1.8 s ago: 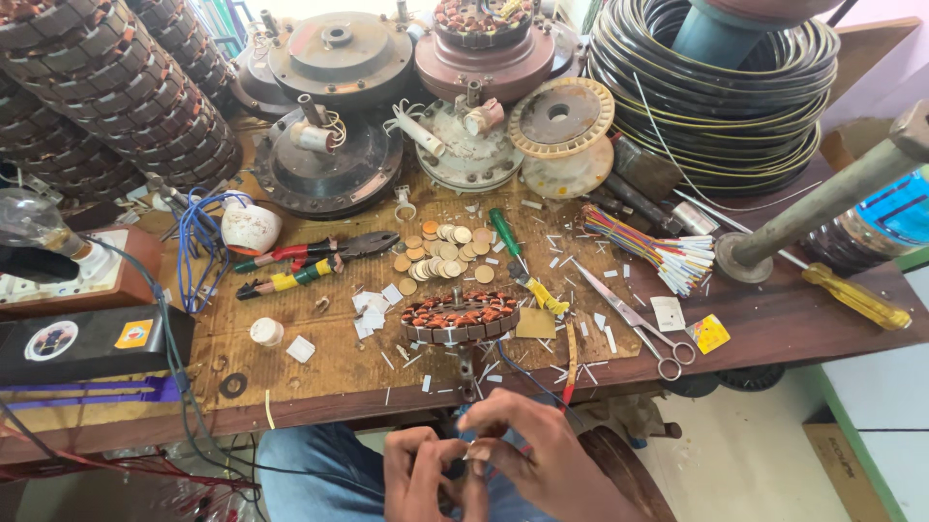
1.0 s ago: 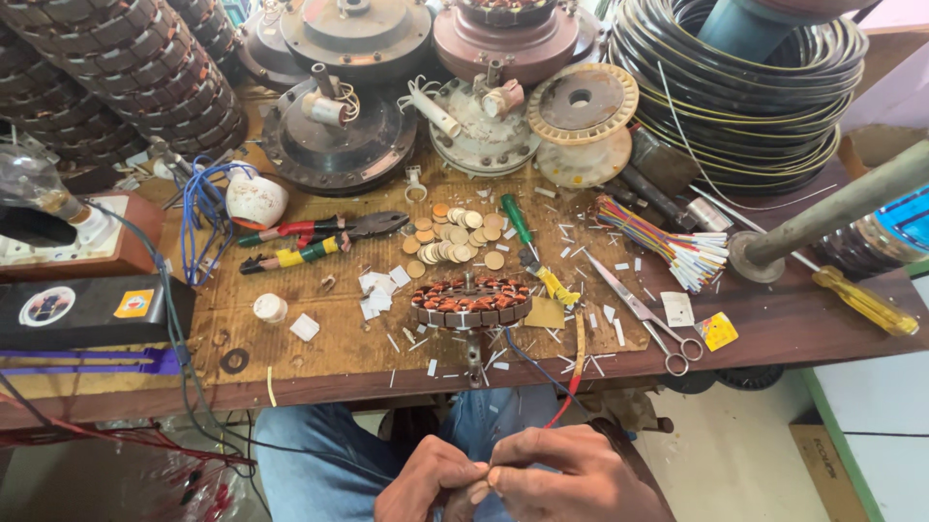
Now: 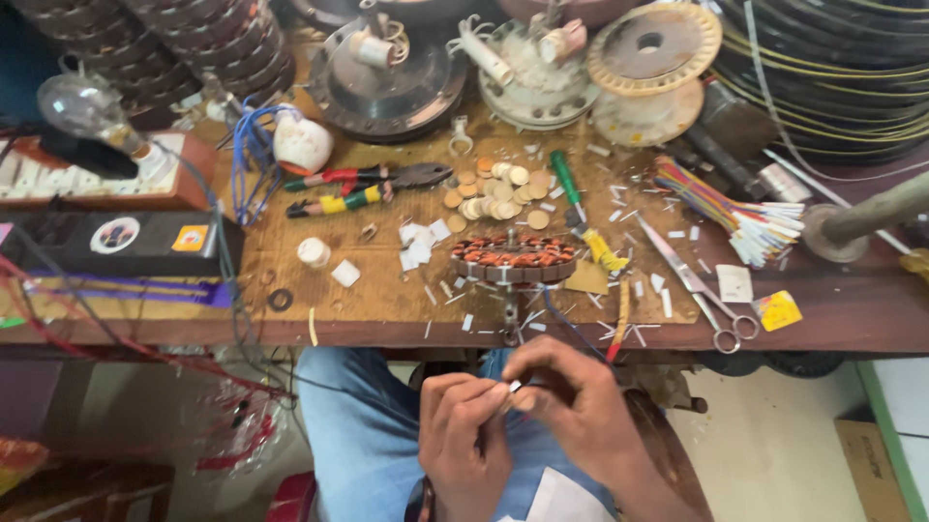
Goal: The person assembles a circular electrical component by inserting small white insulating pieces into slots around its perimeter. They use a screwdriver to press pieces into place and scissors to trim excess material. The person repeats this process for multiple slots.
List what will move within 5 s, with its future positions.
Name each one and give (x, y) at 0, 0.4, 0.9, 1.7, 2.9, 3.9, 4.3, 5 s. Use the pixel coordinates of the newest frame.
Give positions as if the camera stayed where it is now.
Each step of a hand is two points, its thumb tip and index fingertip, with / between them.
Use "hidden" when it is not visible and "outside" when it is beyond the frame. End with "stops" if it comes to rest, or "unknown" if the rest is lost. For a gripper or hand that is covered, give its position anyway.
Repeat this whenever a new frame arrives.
small white insulating piece: (514, 386) (508, 384) (494, 363) (520, 361) (505, 394) (497, 364) (521, 415) (563, 371)
left hand: (503, 391)/(497, 390) (502, 385)/(500, 378) (478, 366)/(477, 360) (480, 373)/(483, 365) (506, 403)/(504, 394) (489, 364)/(493, 375) (517, 428)/(509, 403) (521, 394)/(521, 341)
right hand: (513, 396)/(517, 380) (518, 382)/(517, 371) (506, 374)/(505, 357) (522, 360)/(528, 355) (521, 393)/(520, 387) (505, 375)/(507, 360) (530, 408)/(533, 401) (573, 368)/(573, 360)

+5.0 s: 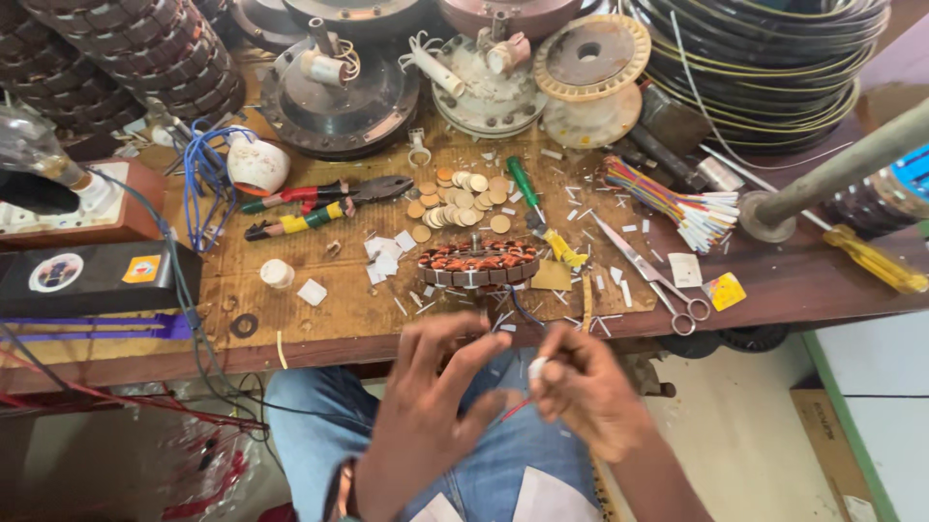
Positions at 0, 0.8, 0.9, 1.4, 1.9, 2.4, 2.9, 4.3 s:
copper-wound stator with shaft: (478, 265) (469, 282) (468, 279) (469, 291) (472, 284) (477, 283) (476, 290) (488, 302)
small white insulating piece: (537, 368) (496, 298) (494, 299) (488, 310) (510, 301) (494, 273) (495, 279) (509, 303)
left hand: (499, 394)/(494, 342) (480, 297)/(450, 198) (474, 294)/(449, 207) (476, 295)/(474, 242) (486, 287)/(492, 241) (488, 291)/(494, 243) (493, 295)/(497, 249) (494, 317)/(502, 274)
right hand: (547, 364)/(546, 357) (507, 291)/(511, 288) (501, 295)/(503, 290) (497, 308)/(503, 304) (515, 299)/(522, 290) (513, 271)/(506, 263) (517, 286)/(507, 267) (535, 310)/(527, 298)

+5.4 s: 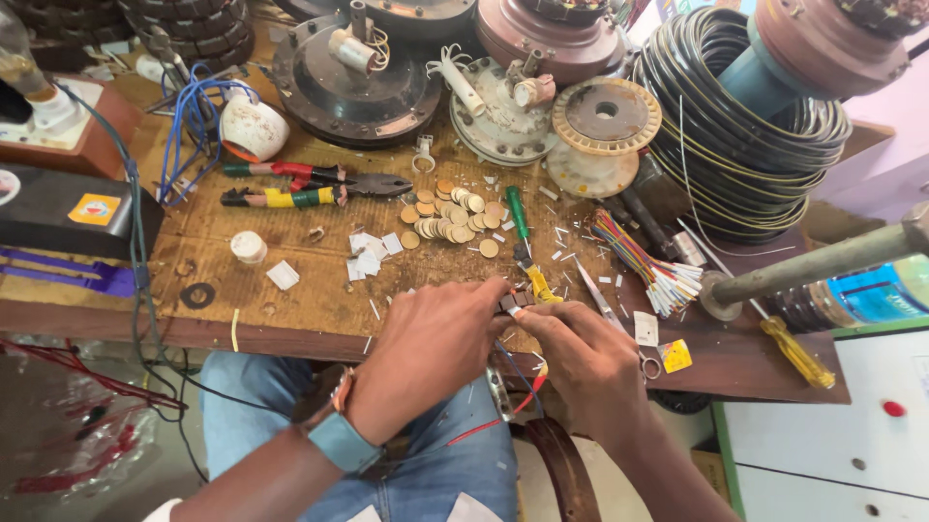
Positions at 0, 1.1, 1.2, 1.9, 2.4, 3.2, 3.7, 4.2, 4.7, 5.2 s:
copper-wound stator with shaft: (486, 312) (455, 329) (456, 332) (459, 359) (461, 364) (462, 365) (465, 344) (461, 294) stops
green-handled screwdriver: (520, 220) (520, 220) (520, 220) (520, 220) (520, 220) (520, 220) (520, 220) (507, 244) (536, 216) (575, 363)
small white insulating piece: (515, 310) (463, 337) (463, 341) (463, 388) (470, 401) hidden hidden hidden hidden hidden
left hand: (504, 325)/(488, 302) (457, 346)/(442, 296) (463, 350)/(449, 301) (462, 386)/(442, 346) (474, 396)/(450, 356) (485, 398)/(460, 364) (462, 368)/(458, 333) (456, 324)/(472, 282) (471, 336)/(482, 287) (469, 337)/(472, 290)
right hand: (537, 334)/(524, 311) (480, 341)/(483, 301) (481, 347)/(485, 306) (469, 390)/(476, 347) (475, 398)/(482, 358) (488, 391)/(492, 357) (542, 295)/(530, 270) (529, 203)/(536, 165) (536, 239)/(538, 210) (553, 367)/(571, 353)

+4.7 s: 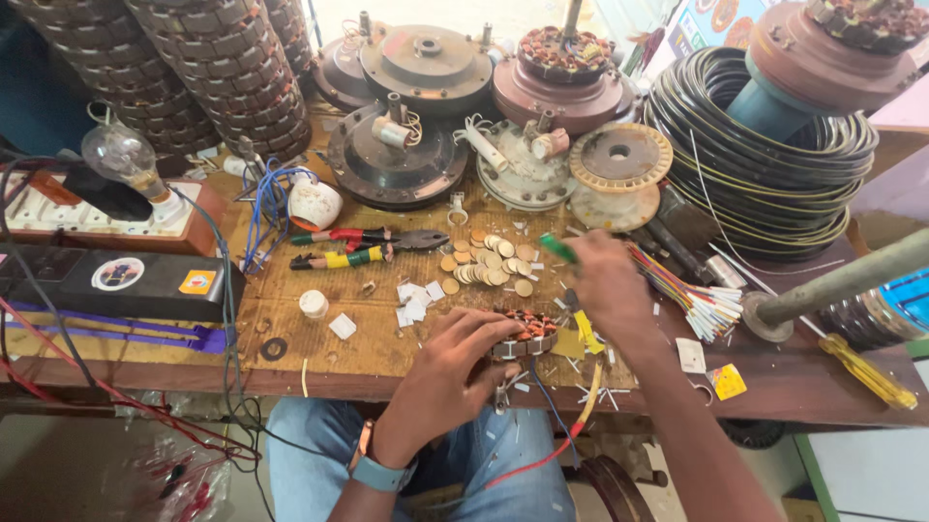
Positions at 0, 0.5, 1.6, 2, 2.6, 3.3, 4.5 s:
green-handled screwdriver: (566, 254) (616, 390) (600, 381) (601, 389) (627, 370) (580, 330) (654, 376)
left hand: (513, 371)/(519, 323) (511, 372)/(510, 327) (521, 376)/(518, 326) (521, 368)/(523, 325) (521, 375)/(518, 326) (506, 374)/(521, 322) (490, 368)/(509, 321)
right hand: (569, 275)/(568, 249) (595, 396)/(612, 381) (573, 374)/(588, 364) (573, 381)/(579, 371) (607, 367)/(607, 356) (555, 338)/(561, 319) (647, 370)/(641, 359)

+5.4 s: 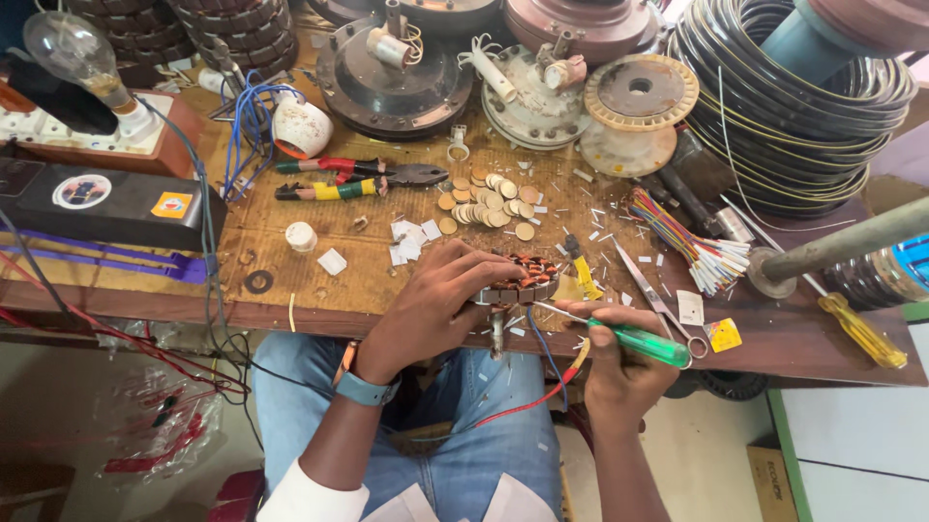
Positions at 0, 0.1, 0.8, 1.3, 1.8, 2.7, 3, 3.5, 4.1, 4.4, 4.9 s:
green-handled screwdriver: (621, 334) (604, 338) (592, 369) (593, 343) (689, 287) (580, 204) stops
left hand: (490, 310)/(520, 269) (490, 309)/(523, 268) (501, 305)/(535, 270) (514, 302)/(545, 266) (505, 327)/(535, 259) (493, 327)/(504, 281) (486, 332)/(504, 281) (457, 289)/(452, 221) (398, 289)/(411, 261) (376, 364)/(397, 324) (321, 333)/(321, 324)
right hand: (594, 326)/(601, 314) (577, 327)/(587, 314) (563, 351)/(579, 337) (562, 328)/(573, 318) (678, 277)/(676, 278) (511, 324)/(503, 254) (514, 332)/(502, 264) (512, 330)/(532, 242) (647, 327)/(644, 307) (699, 343)/(696, 328) (673, 355)/(682, 337)

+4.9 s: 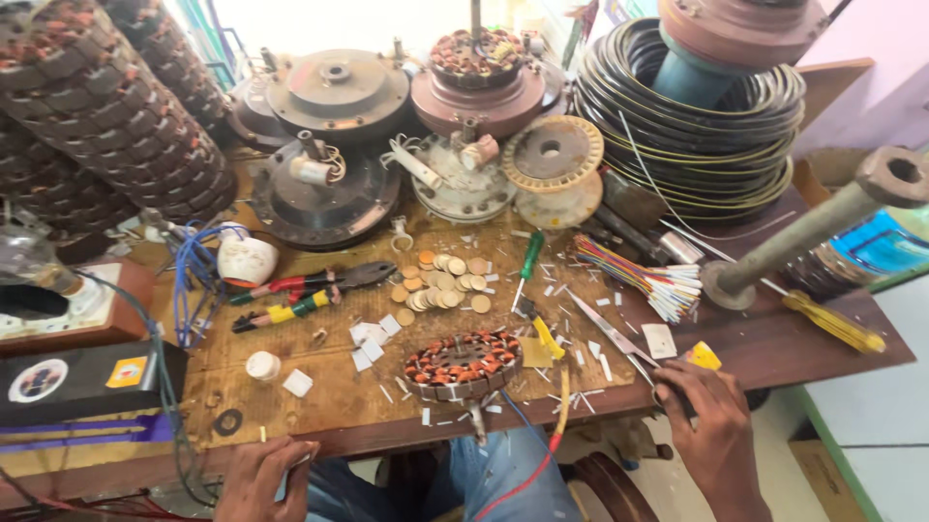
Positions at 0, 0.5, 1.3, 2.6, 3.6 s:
steel scissors: (627, 348) (643, 364) (724, 453) (544, 500) (632, 495)
small white insulating piece: (283, 486) (264, 489) (398, 492) (520, 448) (496, 450)
left hand: (309, 449)/(305, 441) (294, 476)/(296, 459) (412, 478)/(413, 463) (512, 435)/(512, 436) (496, 439)/(509, 433)
right hand: (660, 389)/(663, 368) (671, 429)/(684, 385) (639, 485)/(639, 455) outside outside

